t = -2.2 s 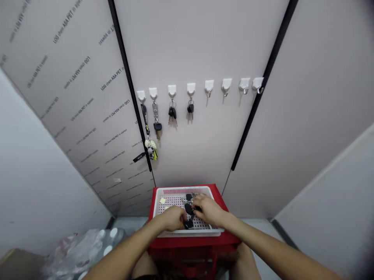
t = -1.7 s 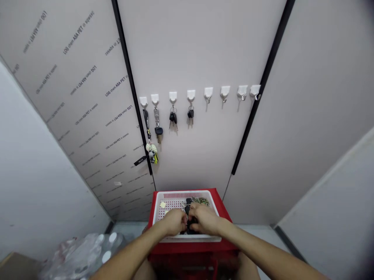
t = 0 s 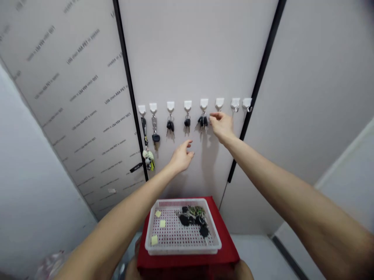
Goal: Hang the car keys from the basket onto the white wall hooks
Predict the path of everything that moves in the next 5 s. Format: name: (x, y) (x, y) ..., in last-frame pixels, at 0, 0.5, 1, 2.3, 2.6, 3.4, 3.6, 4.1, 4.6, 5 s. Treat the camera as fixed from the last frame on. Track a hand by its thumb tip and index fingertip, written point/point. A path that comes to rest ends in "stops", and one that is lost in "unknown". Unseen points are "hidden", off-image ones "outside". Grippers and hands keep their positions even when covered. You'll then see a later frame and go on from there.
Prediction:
pair of large black car keys: (185, 220) (186, 217) (182, 199) (199, 152) (215, 128) (217, 123) stops
key ring with brass-colored ornament: (197, 212) (197, 212) (197, 212) (197, 212) (197, 212) (197, 212) (197, 212) (187, 220) (188, 210) (190, 201)
left hand: (192, 154)/(193, 143) (183, 224)/(186, 214) (182, 200)/(184, 201) (194, 152)/(198, 148) (201, 138)/(205, 130) (183, 198)/(185, 192) (183, 214)/(187, 207) (179, 218)/(181, 217) (187, 199)/(188, 199) (188, 188)/(188, 186)
right hand: (210, 118)/(209, 118) (192, 219)/(189, 213) (189, 211)/(180, 204) (206, 152)/(206, 155) (220, 120)/(221, 123) (214, 147)/(212, 144) (197, 203)/(193, 203) (192, 222)/(189, 219) (188, 202)/(188, 202) (191, 190)/(191, 189)

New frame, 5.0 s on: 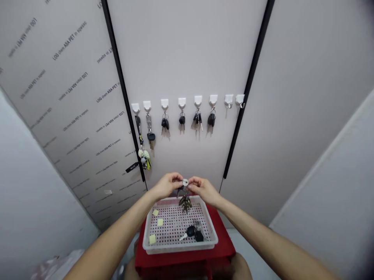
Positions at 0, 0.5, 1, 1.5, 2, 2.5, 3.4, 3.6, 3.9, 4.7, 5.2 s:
lanyard keychain with pale charms and neon tag: (143, 152) (143, 152) (143, 152) (143, 152) (143, 152) (143, 152) (143, 152) (143, 152) (143, 152) (143, 152) (140, 132)
key ring with brass-colored ornament: (185, 198) (201, 162) (225, 120) (226, 125) stops
two round-headed black keys on a ring: (195, 233) (195, 233) (195, 233) (195, 233) (195, 233) (190, 213) (235, 142) (246, 120) (243, 111) (237, 119) (237, 119)
left hand: (184, 185)/(184, 183) (191, 167)/(194, 157) (227, 140)/(227, 123) (219, 148)/(221, 133) (191, 226)/(193, 215) (186, 216)/(187, 215) (222, 150)/(224, 146) (231, 143)/(232, 136) (226, 148)/(226, 143) (176, 137)/(152, 109) (151, 134)/(139, 123)
right hand: (187, 187)/(187, 186) (204, 148)/(206, 149) (235, 104)/(236, 105) (232, 109)/(233, 110) (199, 213)/(194, 211) (195, 211)/(194, 216) (234, 132)/(233, 133) (247, 112)/(248, 113) (246, 104)/(249, 103) (187, 139)/(201, 106) (181, 126)/(184, 117)

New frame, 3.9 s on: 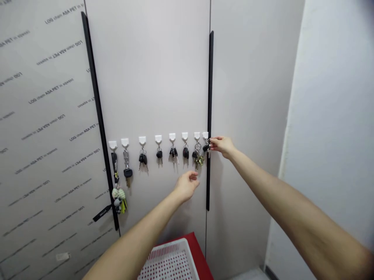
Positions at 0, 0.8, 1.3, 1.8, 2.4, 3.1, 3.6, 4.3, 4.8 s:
lanyard keychain with pale charms and neon tag: (118, 192) (118, 192) (116, 169) (107, 169) (94, 171) (150, 265) hidden hidden hidden
black car key with silver clip: (127, 171) (127, 171) (127, 171) (114, 161) (93, 145) (155, 245) hidden hidden hidden
small bunch of black keys: (159, 155) (159, 155) (159, 155) (161, 142) (155, 251) hidden hidden hidden hidden
black keys with long silver blades: (173, 153) (173, 153) (173, 153) (173, 153) (173, 153) (173, 153) (173, 153) (173, 152) (178, 132)
pair of large black car keys: (186, 153) (186, 153) (186, 153) (186, 153) (186, 153) (186, 153) (186, 153) (186, 152) (186, 138)
left hand: (198, 182)/(198, 176) (146, 180)/(125, 153) (126, 173)/(114, 162) unknown
right hand: (209, 141)/(210, 141) (157, 182)/(169, 150) (155, 164)/(160, 154) (157, 143)/(157, 146) (158, 251)/(155, 256) (136, 156)/(144, 150) (131, 165)/(130, 161) (184, 158)/(187, 149) (191, 129)/(187, 126)

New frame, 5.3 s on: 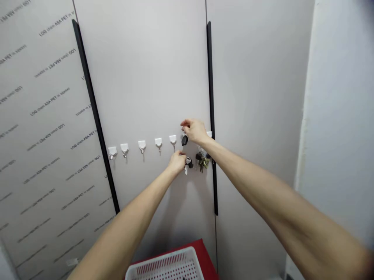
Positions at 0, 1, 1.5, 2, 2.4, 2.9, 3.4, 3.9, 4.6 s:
pair of large black car keys: (185, 138) (194, 194) hidden hidden hidden hidden hidden hidden hidden
key ring with brass-colored ornament: (202, 159) (201, 158) (210, 172) (221, 160) (189, 255) hidden hidden hidden hidden
two round-headed black keys on a ring: (210, 159) (211, 155) (211, 153) (216, 131) (181, 226) hidden hidden hidden hidden
left hand: (185, 160)/(186, 156) (195, 185)/(197, 194) unknown
right hand: (186, 129)/(181, 127) (204, 150)/(203, 146) (211, 155)/(214, 151) (216, 133)/(217, 135) (185, 227)/(189, 229) (175, 266)/(178, 270) (168, 185)/(167, 209) (158, 205)/(160, 229) outside

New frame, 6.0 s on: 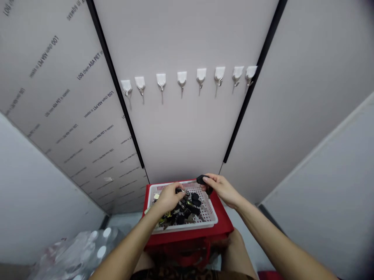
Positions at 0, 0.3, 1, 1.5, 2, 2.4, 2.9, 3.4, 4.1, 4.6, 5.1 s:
key ring with brass-colored ornament: hidden (186, 196) (186, 196) (186, 196) (186, 196) (186, 196) (186, 196) (189, 197) (197, 187) (196, 184) (211, 163)
two round-headed black keys on a ring: (203, 182) (198, 182) (201, 168) (209, 163) (245, 107) (243, 98) stops
left hand: (184, 193)/(184, 191) (187, 180)/(191, 180) (195, 171)/(194, 166) (207, 158)/(208, 156) (244, 116)/(246, 105) (250, 111)/(248, 100) (206, 167)/(206, 160) (183, 202)/(188, 200) (196, 189)/(196, 186) (194, 175)/(196, 177) (210, 147)/(211, 146)
right hand: (203, 178)/(200, 183) (196, 179)/(193, 181) (205, 162)/(204, 166) (215, 152)/(213, 158) (261, 87)/(254, 94) (259, 81)/(254, 88) (241, 130)/(237, 127) (196, 206)/(190, 199) (200, 180)/(199, 184) (203, 176)/(202, 180) (214, 147)/(212, 152)

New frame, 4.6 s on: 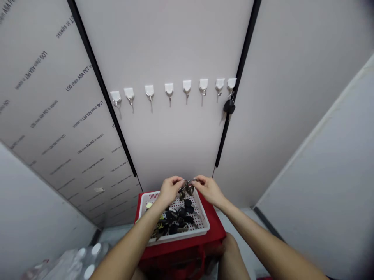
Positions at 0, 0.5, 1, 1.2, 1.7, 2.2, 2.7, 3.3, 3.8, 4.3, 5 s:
black keys with long silver blades: hidden hidden hidden hidden hidden hidden (187, 205) (190, 178) (202, 110) stops
key ring with brass-colored ornament: (187, 190) (200, 168) (220, 103) (221, 104) (216, 114) stops
left hand: (184, 181)/(187, 184) (197, 153)/(199, 152) (220, 109)/(225, 100) (222, 112)/(226, 102) (209, 133)/(210, 124) (174, 214)/(178, 205) (176, 212)/(179, 209) (186, 179)/(187, 173) (200, 115)/(202, 107) (200, 114)/(200, 105) (170, 216)/(176, 211)
right hand: (193, 182)/(192, 186) (201, 153)/(200, 157) (226, 90)/(224, 93) (226, 93)/(224, 95) (223, 107)/(223, 103) (188, 211)/(184, 207) (185, 201)/(182, 203) (193, 171)/(191, 173) (209, 98)/(208, 99) (210, 95)/(206, 93) (178, 224)/(174, 216)

